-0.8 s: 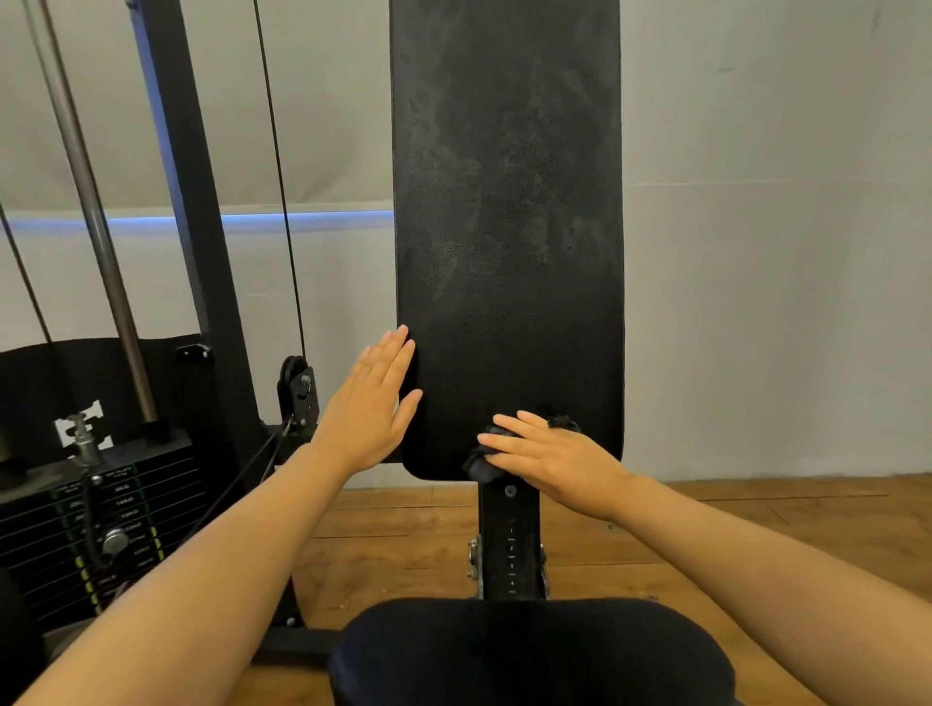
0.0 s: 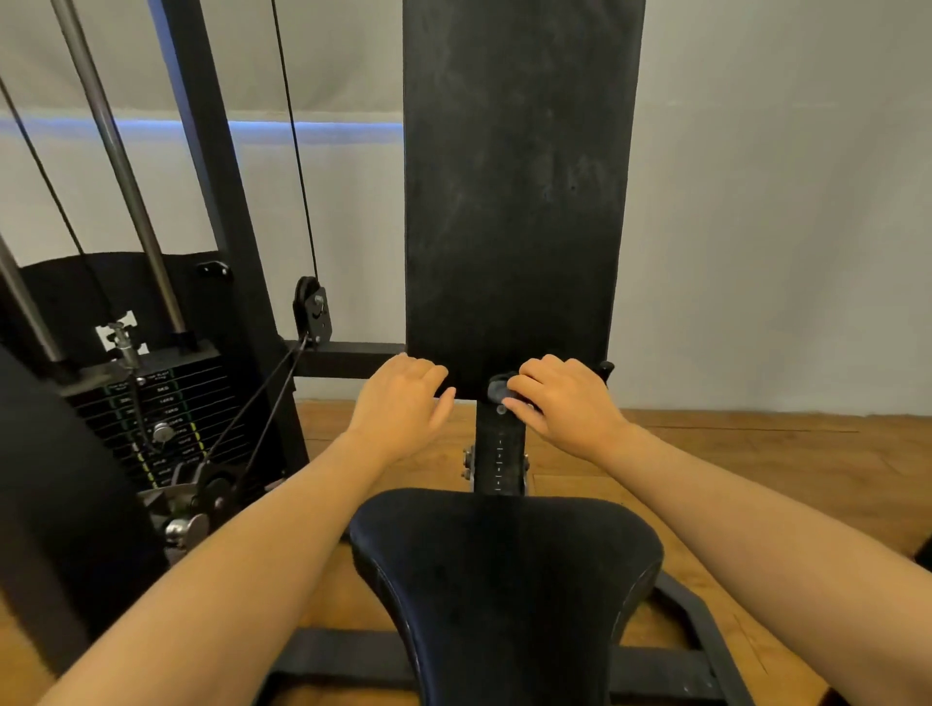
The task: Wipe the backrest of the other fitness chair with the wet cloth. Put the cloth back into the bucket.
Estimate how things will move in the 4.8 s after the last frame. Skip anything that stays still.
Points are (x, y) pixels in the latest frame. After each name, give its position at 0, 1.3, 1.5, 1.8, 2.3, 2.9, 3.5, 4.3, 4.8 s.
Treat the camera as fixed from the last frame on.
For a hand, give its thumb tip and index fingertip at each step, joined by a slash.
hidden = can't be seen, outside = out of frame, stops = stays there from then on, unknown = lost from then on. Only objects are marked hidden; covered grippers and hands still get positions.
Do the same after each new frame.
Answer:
dark blue and black cloth: (505, 390) (532, 497) (531, 536) outside hidden hidden hidden hidden hidden
left hand: (453, 387)/(445, 374) (471, 567)/(469, 493) (451, 643)/(462, 543) outside/(335, 669) unknown
right hand: (505, 398)/(512, 394) (558, 503)/(562, 496) (568, 549)/(575, 537) outside unknown

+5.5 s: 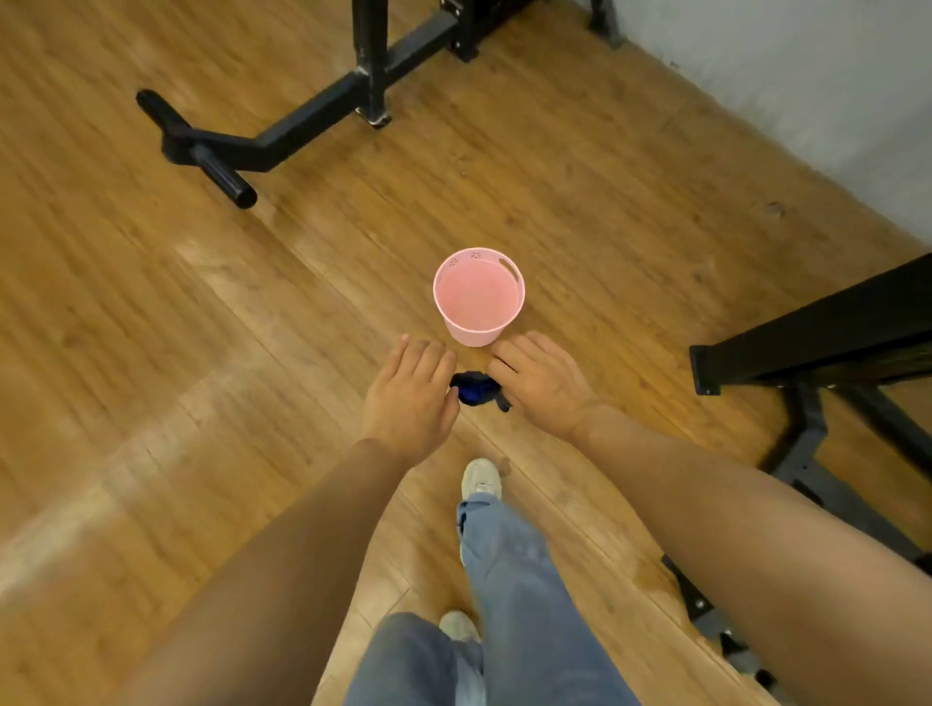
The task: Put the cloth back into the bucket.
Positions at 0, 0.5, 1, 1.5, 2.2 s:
dark blue and black cloth: (478, 389) (466, 270) (461, 253) (459, 329) (449, 324)
left hand: (449, 386)/(438, 361) (442, 260)/(443, 243) (434, 248)/(441, 237) (419, 312)/(425, 300) (418, 307)/(421, 297)
right hand: (508, 378)/(501, 371) (497, 276)/(487, 261) (481, 259)/(477, 259) (453, 361)/(447, 350) (455, 358)/(447, 344)

